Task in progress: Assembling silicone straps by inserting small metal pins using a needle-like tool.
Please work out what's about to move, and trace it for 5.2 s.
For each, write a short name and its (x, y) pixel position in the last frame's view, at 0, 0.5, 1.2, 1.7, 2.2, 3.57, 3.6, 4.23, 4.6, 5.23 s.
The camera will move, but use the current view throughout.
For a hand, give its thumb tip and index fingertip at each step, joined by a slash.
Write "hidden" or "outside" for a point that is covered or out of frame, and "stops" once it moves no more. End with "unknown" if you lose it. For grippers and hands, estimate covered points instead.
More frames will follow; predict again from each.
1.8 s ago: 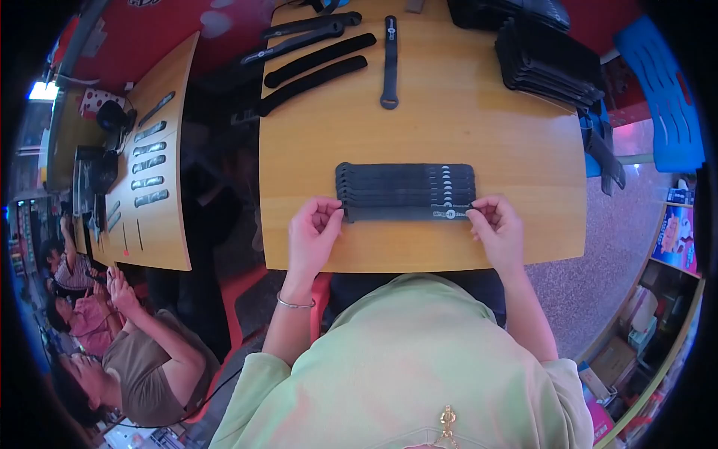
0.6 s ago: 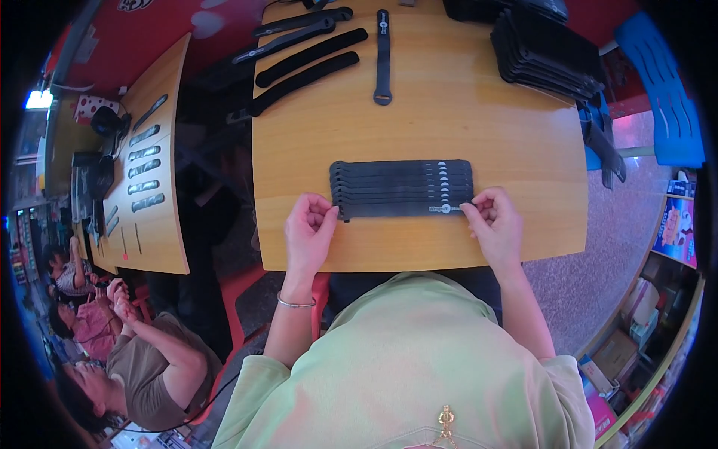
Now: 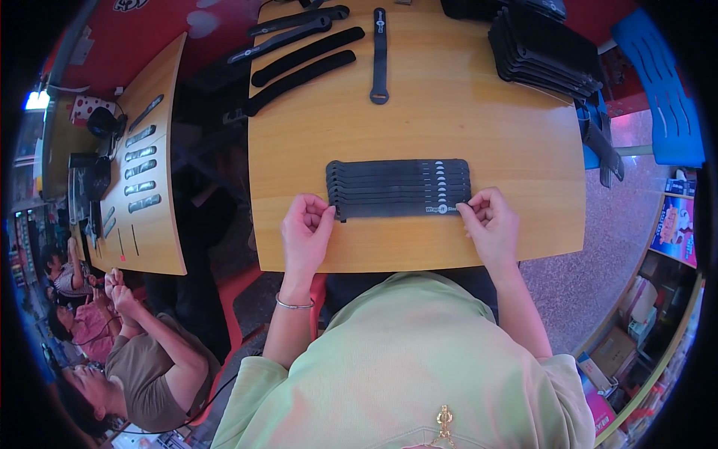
gray strap with white logo: (379, 56) (379, 56) (379, 56) (379, 56) (380, 48) (402, 224) (402, 224) (399, 214) stops
left hand: (334, 205)/(328, 206) (335, 206)/(329, 205) (333, 208)/(330, 205) (399, 218)/(397, 206) (389, 91)/(379, 73) (347, 228)/(349, 223) (345, 226)/(346, 221) (333, 212)/(332, 209) stops
right hand: (463, 202)/(476, 203) (464, 202)/(476, 202) (466, 202)/(479, 196) (461, 201)/(479, 193) (460, 202)/(476, 192) (474, 215)/(470, 209) (473, 215)/(470, 208) (470, 211)/(472, 201) stops

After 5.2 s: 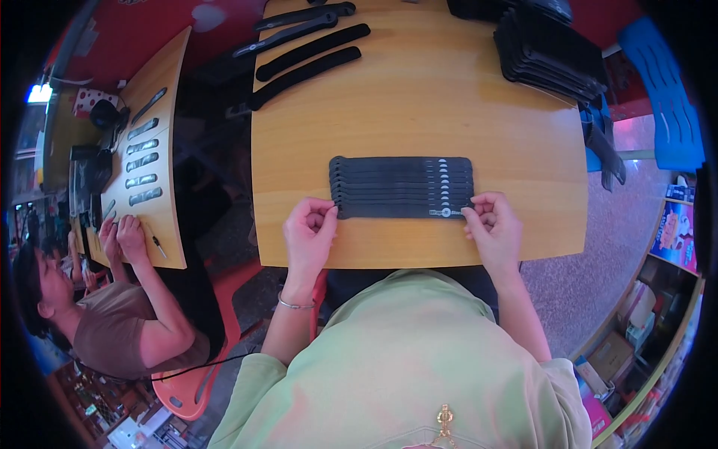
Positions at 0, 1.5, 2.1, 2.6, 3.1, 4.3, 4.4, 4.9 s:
left hand: (337, 208)/(335, 206) (336, 208)/(334, 206) (337, 208)/(333, 206) (351, 220)/(346, 196) unknown

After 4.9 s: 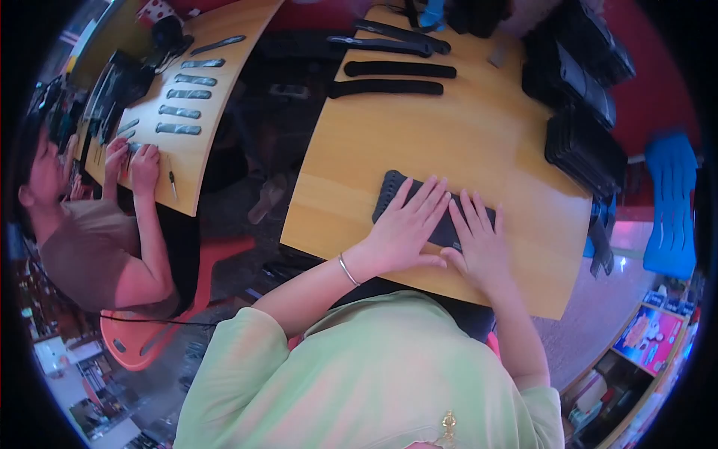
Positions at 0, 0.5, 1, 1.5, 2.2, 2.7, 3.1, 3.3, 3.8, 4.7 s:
sheet of overlapping gray straps: (444, 222) (444, 222) (445, 217) (447, 221) (420, 236) (552, 216) (623, 158) (615, 141) (605, 141) (601, 143)
left hand: (449, 254)/(447, 190) (442, 229)/(453, 189) (440, 225)/(440, 175) (439, 224)/(439, 175) (414, 231)/(424, 181) (502, 186)/(500, 157) (591, 125)/(588, 105) (590, 104)/(585, 88) (578, 108)/(573, 88) (578, 112)/(573, 93)
right hand: (450, 249)/(459, 200) (454, 244)/(464, 196) (489, 217)/(509, 196) (488, 210)/(498, 186) (445, 273)/(452, 252) (582, 234)/(600, 211) (645, 168)/(652, 165) (640, 159)/(646, 150) (625, 159)/(636, 152) (622, 160)/(629, 153)

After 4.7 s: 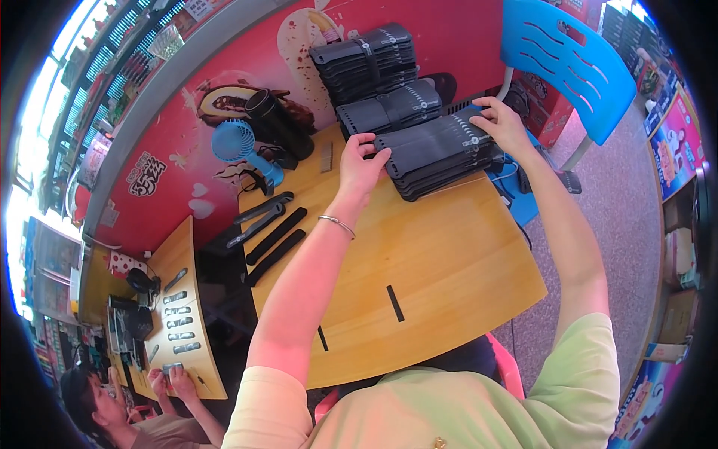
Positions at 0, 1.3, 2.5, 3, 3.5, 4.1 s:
long narrow stack of straps: (275, 256) (288, 281) (313, 318) (311, 314) (322, 307) (287, 315)
thin needle-like pick: hidden (441, 195) (439, 197) (415, 274) (362, 337) (351, 331)
left hand: (392, 147)/(379, 135) (300, 277)/(289, 264) (317, 321)/(326, 301) (316, 320)/(325, 297) (347, 319)/(343, 292) (333, 321)/(319, 296)
right hand: (476, 118)/(479, 100) (482, 244)/(482, 230) (461, 199)/(455, 190) (439, 269)/(435, 263) (374, 334)/(359, 313) (377, 330)/(354, 312)

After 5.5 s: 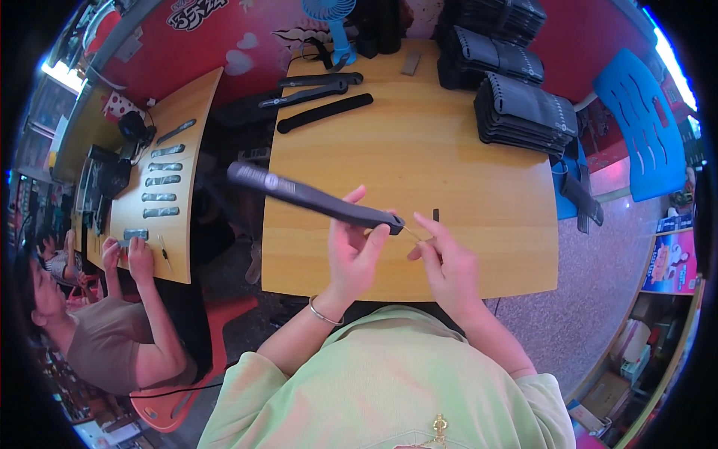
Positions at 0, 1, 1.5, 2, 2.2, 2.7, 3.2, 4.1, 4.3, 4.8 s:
long narrow stack of straps: (317, 201) (313, 211) (332, 172) (362, 163) (376, 161) (374, 171) (380, 175) (403, 198) (402, 215) (334, 275)
thin needle-like pick: (414, 235) (411, 229) (401, 215) (398, 223) (400, 228) (427, 228) hidden hidden (413, 213) hidden
gray strap with white logo: hidden hidden hidden hidden hidden hidden hidden hidden (412, 225) (441, 162)
left hand: (389, 226)/(366, 189) (392, 227)/(371, 188) (393, 217)/(366, 183) (391, 227)/(384, 182) (387, 238)/(397, 195) (400, 236)/(404, 210) (406, 233)/(414, 205) (404, 236)/(416, 223) (395, 253)/(407, 245) (308, 316)/(321, 308)
right hand: (425, 243)/(424, 212) (420, 236)/(410, 208) (408, 223)/(407, 207) (416, 226)/(407, 219) (420, 229)/(409, 227) (447, 239)/(437, 227) (411, 243)/(411, 218) (407, 235)/(402, 222) (419, 205)/(411, 204) (494, 106)/(484, 106)

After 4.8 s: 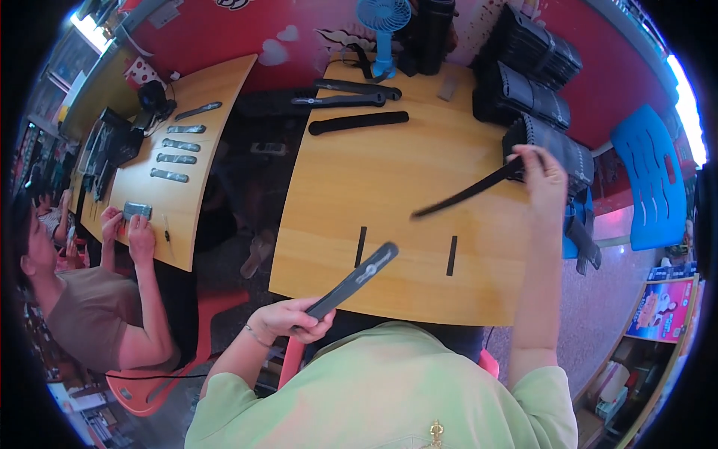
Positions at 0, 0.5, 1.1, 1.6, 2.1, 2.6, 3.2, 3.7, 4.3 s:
long narrow stack of straps: (348, 285) (364, 225) (355, 195) (345, 208) (373, 291) (356, 275) (374, 174) (390, 171) (446, 213)
thin needle-like pick: hidden hidden (435, 253) (427, 253) (419, 251) (416, 239) (410, 225) (426, 230) (470, 197)
gray strap with white logo: (469, 192) (480, 170) (483, 189) stops
left hand: (315, 323)/(330, 316) (356, 257)/(378, 248) (411, 236)/(400, 201) (416, 243)/(399, 209) (414, 245)/(410, 230) (410, 240)/(405, 224) (403, 219)/(392, 190) (425, 239)/(421, 213) (429, 277)/(435, 250)
right hand: (527, 148)/(518, 146) (488, 210)/(488, 197) (450, 265)/(447, 240) (442, 264)/(437, 242) (426, 258)/(422, 234) (423, 245)/(421, 221) (422, 235)/(417, 223) (437, 239)/(429, 235) (476, 213)/(470, 202)

